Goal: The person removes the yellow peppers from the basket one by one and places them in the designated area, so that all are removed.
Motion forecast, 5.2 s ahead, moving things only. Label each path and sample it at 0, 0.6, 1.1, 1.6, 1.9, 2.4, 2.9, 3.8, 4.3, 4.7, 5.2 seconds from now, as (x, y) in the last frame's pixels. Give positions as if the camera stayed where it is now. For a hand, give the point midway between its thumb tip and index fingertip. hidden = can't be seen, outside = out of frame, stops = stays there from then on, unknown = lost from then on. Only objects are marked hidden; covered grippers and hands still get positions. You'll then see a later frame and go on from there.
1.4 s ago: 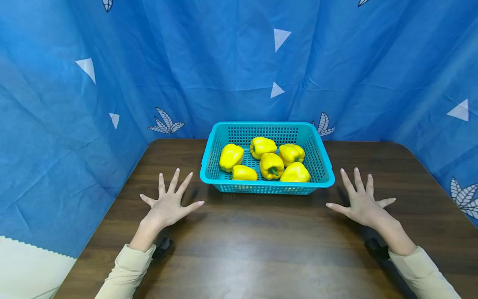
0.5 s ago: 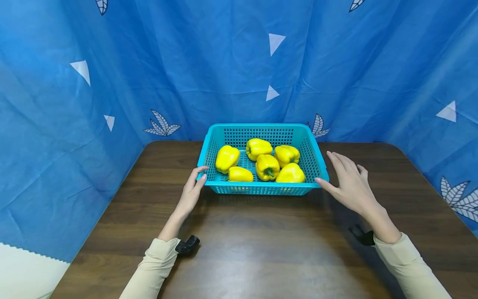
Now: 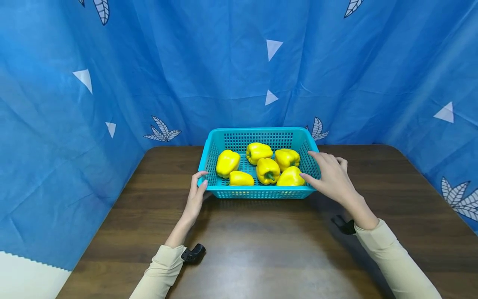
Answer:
yellow bell pepper: (291, 179) (291, 179) (287, 177) (286, 178) (285, 177) (292, 172) (297, 166) (318, 148) (328, 143) (337, 144) (341, 151)
right hand: (306, 164) (287, 171) (281, 179) (282, 182) (283, 181) (291, 175) (297, 169) (322, 152) (333, 149) (344, 148) (345, 154)

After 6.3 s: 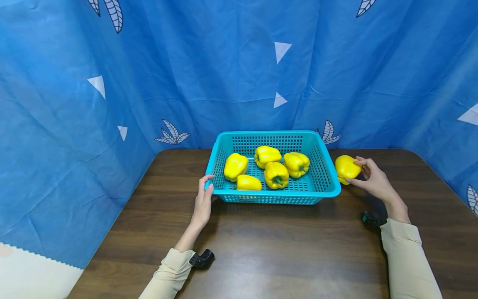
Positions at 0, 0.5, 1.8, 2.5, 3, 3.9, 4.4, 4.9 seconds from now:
right hand: (354, 171) (355, 170) (357, 165) (348, 156) (321, 155) (286, 167) (278, 174) (281, 178)

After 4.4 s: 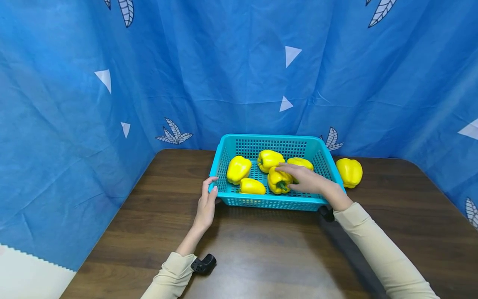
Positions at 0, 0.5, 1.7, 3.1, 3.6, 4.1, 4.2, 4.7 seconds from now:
yellow bell pepper: (279, 181) (280, 184) (281, 185) (298, 174) (303, 171) (313, 170) (315, 169) (322, 167)
right hand: (283, 178) (285, 182) (281, 188) (303, 172) (310, 169) (321, 167) (323, 167) (330, 164)

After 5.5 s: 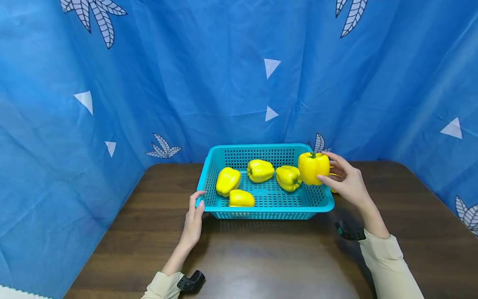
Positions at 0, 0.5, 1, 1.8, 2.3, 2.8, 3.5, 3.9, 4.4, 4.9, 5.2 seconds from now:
yellow bell pepper: (314, 169) (320, 165) (329, 162) (351, 161) (360, 163) (366, 165) (368, 174) (366, 179) stops
right hand: (323, 165) (330, 161) (340, 158) (363, 156) (374, 158) (381, 162) (382, 168) (380, 172) stops

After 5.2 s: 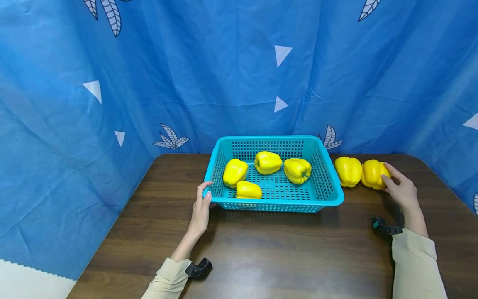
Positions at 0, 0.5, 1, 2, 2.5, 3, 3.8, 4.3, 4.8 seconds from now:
right hand: (389, 168) (387, 167) (386, 168) (388, 169) (388, 168) (390, 163) (371, 156) (345, 156) (323, 161)

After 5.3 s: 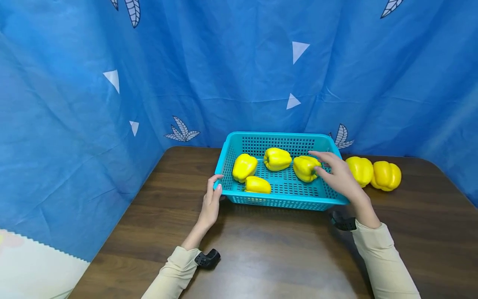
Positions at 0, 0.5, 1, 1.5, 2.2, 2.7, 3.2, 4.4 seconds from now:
yellow bell pepper: (258, 186) (258, 186) (258, 186) (258, 186) (255, 184) (255, 184) (255, 180) (274, 167)
right hand: (313, 160) (284, 167) (266, 175) (255, 180) (253, 184) (253, 183) (253, 177) (277, 162)

